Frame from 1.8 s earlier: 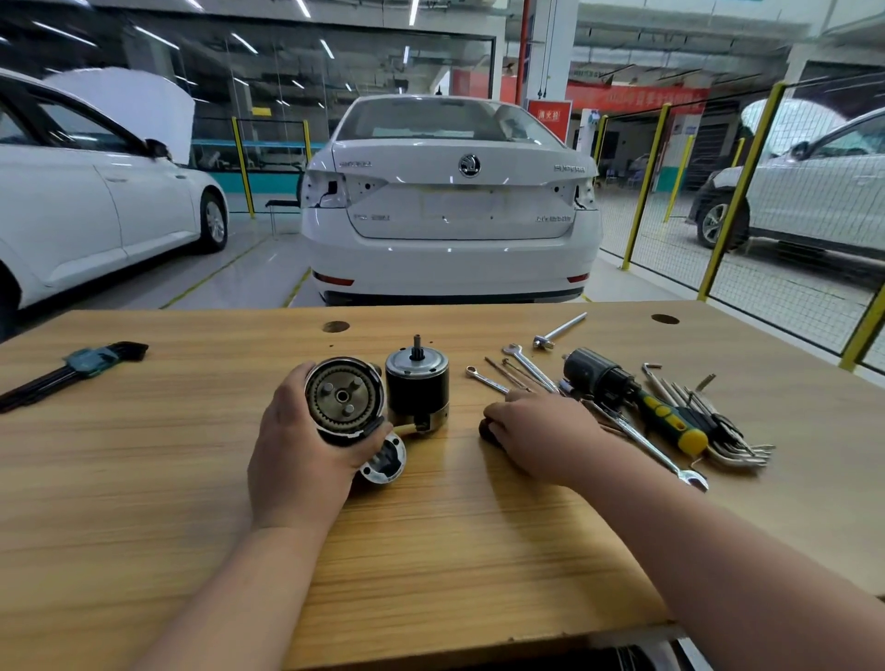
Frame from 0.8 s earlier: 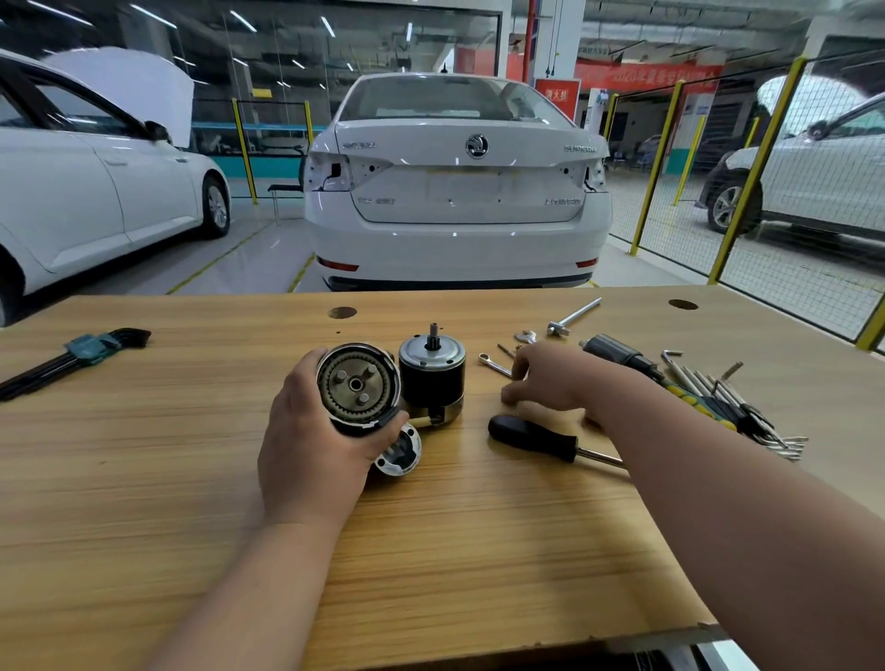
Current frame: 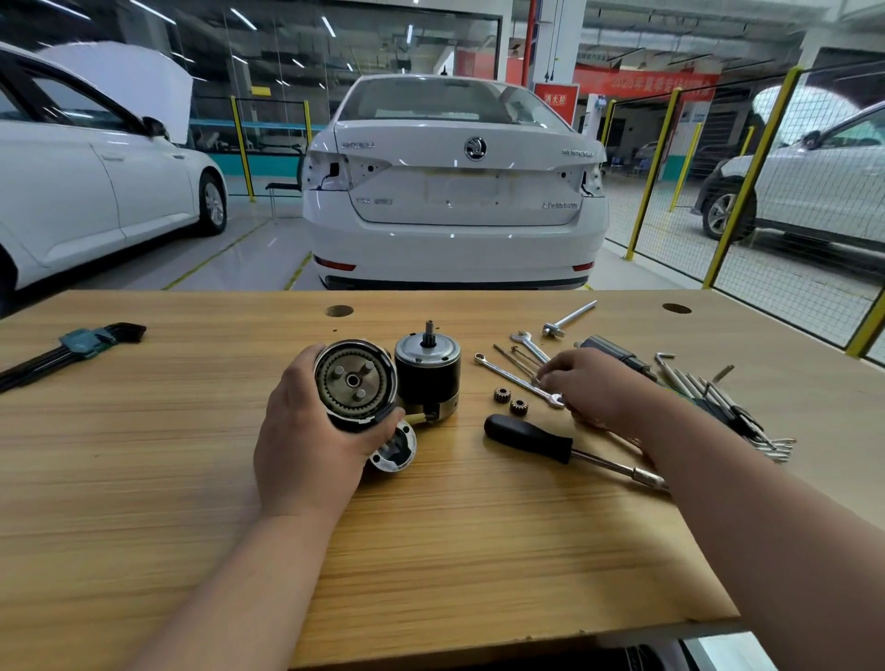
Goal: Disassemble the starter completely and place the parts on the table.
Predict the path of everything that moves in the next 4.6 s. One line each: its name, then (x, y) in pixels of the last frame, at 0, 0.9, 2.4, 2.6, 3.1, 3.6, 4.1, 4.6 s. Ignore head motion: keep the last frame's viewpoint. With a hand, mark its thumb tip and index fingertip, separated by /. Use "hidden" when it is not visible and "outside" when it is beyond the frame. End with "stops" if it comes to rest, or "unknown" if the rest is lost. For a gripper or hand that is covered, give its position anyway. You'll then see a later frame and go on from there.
gray metal starter drive housing: (364, 405) (362, 405) (360, 406) (361, 408) (359, 408) (347, 417) (419, 406) (423, 396)
pinion drive assembly with ring gear: (354, 380) (351, 381) (349, 383) (350, 382) (347, 384) (307, 397) (348, 378) (396, 355)
left hand: (399, 415)/(324, 348) (398, 416)/(324, 349) (397, 421)/(321, 352) (398, 420)/(322, 351) (398, 421)/(324, 353) (358, 385)/(329, 385) (384, 365)/(437, 369) (452, 385)/(404, 343)
right hand: (545, 378)/(530, 379) (527, 390)/(514, 370) (501, 404)/(495, 381) (527, 381)/(523, 359) (503, 398)/(491, 370) (445, 412)/(452, 378) (447, 368)/(460, 350) (479, 384)/(477, 381)

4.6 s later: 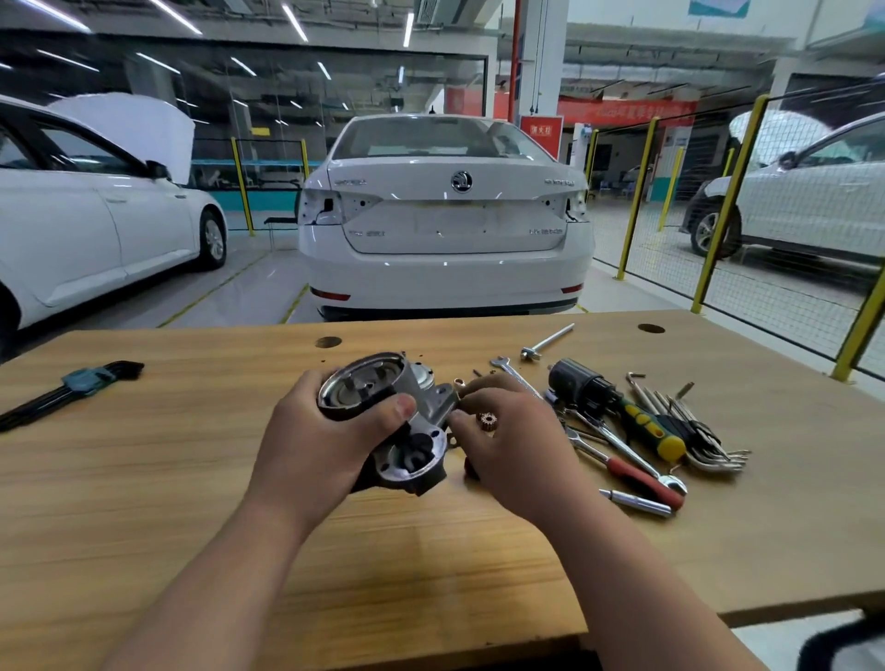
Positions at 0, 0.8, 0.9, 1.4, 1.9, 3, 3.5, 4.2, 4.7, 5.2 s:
gray metal starter drive housing: (387, 422) (391, 453) (393, 452) (383, 457) (381, 441) (383, 443) (386, 448) (389, 451) (388, 452) (375, 454)
black rubber plug: hidden (415, 420) (477, 311) (553, 432) hidden hidden hidden (535, 433) stops
pinion drive assembly with ring gear: (362, 386) (392, 404) (395, 406) (378, 413) (356, 407) hidden hidden hidden hidden hidden
left hand: (409, 411)/(372, 374) (406, 378)/(400, 377) (404, 389)/(402, 378) (367, 405)/(369, 385) (343, 403)/(347, 384) (404, 458)/(440, 437) (317, 471)/(308, 483) (422, 504)/(347, 403) (411, 447)/(353, 406) (351, 411)/(355, 433)
right hand: (444, 409)/(445, 406) (412, 412)/(419, 413) (476, 313)/(473, 316) (557, 425)/(550, 415) (501, 405)/(497, 384) (360, 397)/(383, 359) (370, 384)/(378, 371) (421, 397)/(422, 427) (417, 390)/(415, 378) (383, 409)/(400, 425)

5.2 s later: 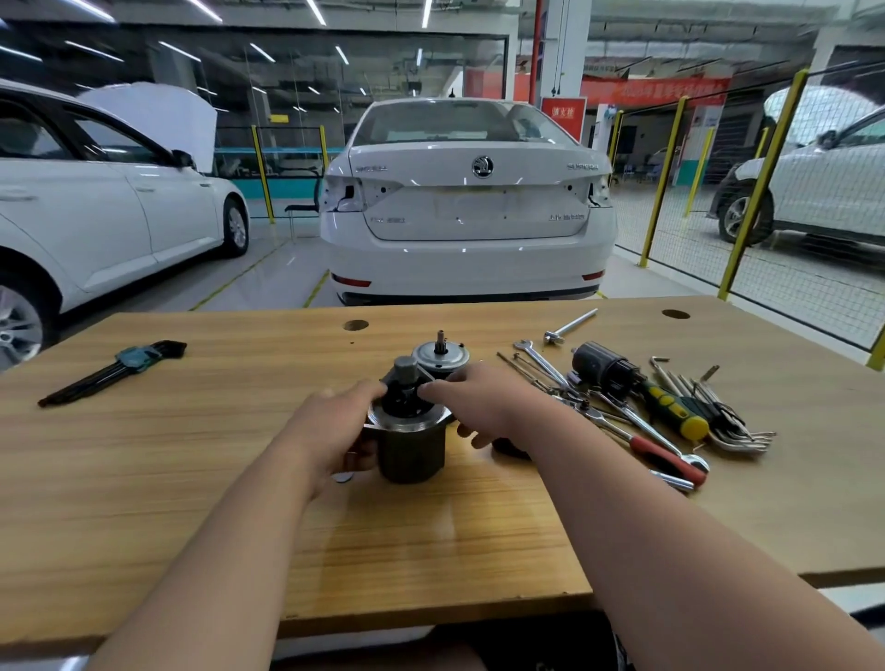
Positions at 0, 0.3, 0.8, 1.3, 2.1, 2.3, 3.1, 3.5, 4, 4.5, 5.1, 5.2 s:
gray metal starter drive housing: (408, 426) (413, 424) (417, 347) (257, 429) (289, 393) (289, 393) (289, 393) (297, 377) (328, 352) stops
black cylindrical starter motor body: (442, 361) (442, 361) (442, 361) (442, 361) (442, 361) (442, 361) (442, 361) (406, 365) (387, 362) stops
pinion drive assembly with ring gear: hidden hidden (412, 441) (407, 431) (372, 423) (372, 426) (342, 413) (341, 404) (342, 401) (338, 398) (325, 399) (335, 399)
beige plastic fork lever: hidden hidden hidden hidden (421, 429) (501, 395) (406, 425) stops
left hand: (386, 386)/(390, 407) (400, 399)/(399, 412) (395, 313)/(385, 324) (241, 409)/(216, 404) (409, 433)/(384, 401) (399, 435)/(347, 417) (349, 419)/(320, 420) (360, 410)/(258, 374) (384, 429)/(312, 377) (370, 427)/(306, 387) (355, 424)/(309, 385) (359, 422)/(318, 382)
right hand: (416, 384)/(432, 401) (421, 390)/(433, 399) (422, 311)/(439, 329) (412, 421)/(433, 370) (423, 433)/(414, 417) (512, 385)/(511, 384) (438, 382)/(476, 342) (394, 387)/(437, 348) (479, 384)/(496, 359) (500, 400)/(495, 381) (575, 365)/(566, 353) (574, 368)/(567, 367)

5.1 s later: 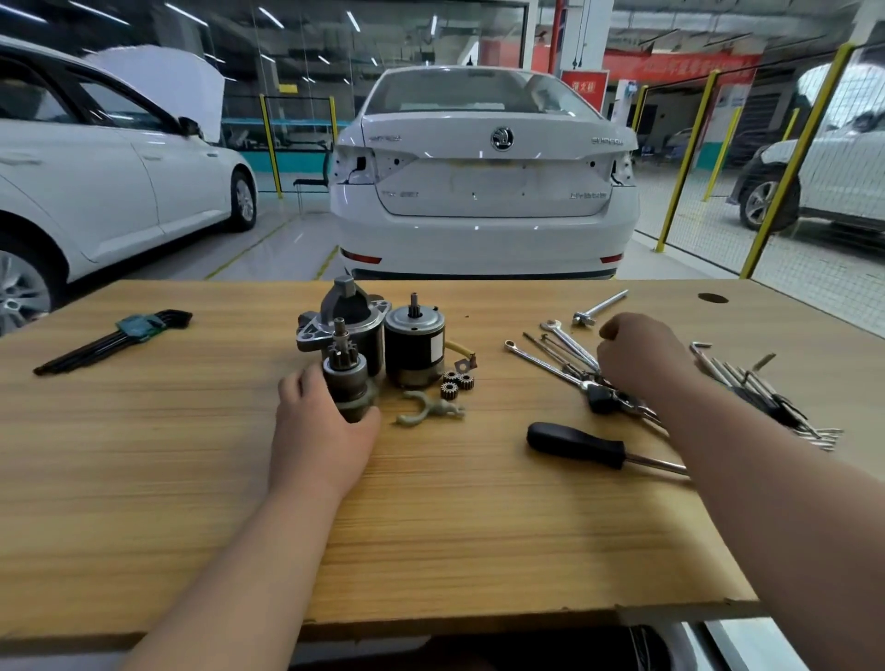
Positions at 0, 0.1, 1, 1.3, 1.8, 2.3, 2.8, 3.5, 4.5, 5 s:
pinion drive assembly with ring gear: (347, 376) (357, 377) (376, 372) stops
pair of long through bolts: (552, 354) (552, 354) (561, 349) (564, 348) (563, 351) (557, 347) (518, 373) (411, 370) (331, 419) (338, 412)
left hand: (373, 405)/(323, 361) (377, 403)/(333, 358) (391, 410)/(343, 346) (389, 407)/(342, 345) (387, 407)/(342, 347) (387, 405)/(341, 345) (467, 397)/(445, 336) (408, 387)/(435, 407) (300, 407)/(307, 388) (348, 446)/(352, 411)
right hand: (615, 348)/(603, 335) (612, 351)/(603, 351) (574, 365)/(571, 351) (575, 341)/(585, 350) (596, 299)/(589, 315) (567, 357)/(588, 352) (494, 365)/(505, 382) (416, 366)/(404, 390) (360, 437)/(369, 419) (356, 421)/(367, 421)

